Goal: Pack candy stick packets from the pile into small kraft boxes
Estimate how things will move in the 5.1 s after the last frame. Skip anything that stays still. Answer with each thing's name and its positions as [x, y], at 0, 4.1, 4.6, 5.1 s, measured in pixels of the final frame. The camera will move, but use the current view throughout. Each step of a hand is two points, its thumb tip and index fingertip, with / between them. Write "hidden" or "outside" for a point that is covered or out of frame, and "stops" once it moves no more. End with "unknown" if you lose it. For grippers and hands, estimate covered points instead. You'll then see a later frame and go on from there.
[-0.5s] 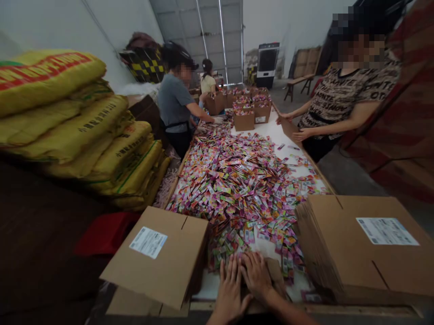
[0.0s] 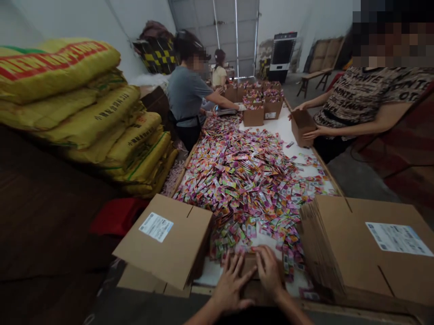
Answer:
small kraft box with white label: [254, 278] [238, 231] [239, 229] [239, 228]
handful of colorful candy stick packets: hidden [269, 187] [258, 207] [241, 218]
left hand: [253, 306]/[254, 267] [215, 243]/[222, 236] unknown
right hand: [258, 254]/[252, 252] [264, 182]/[264, 185] [256, 212]/[258, 213] [235, 210]/[240, 206]

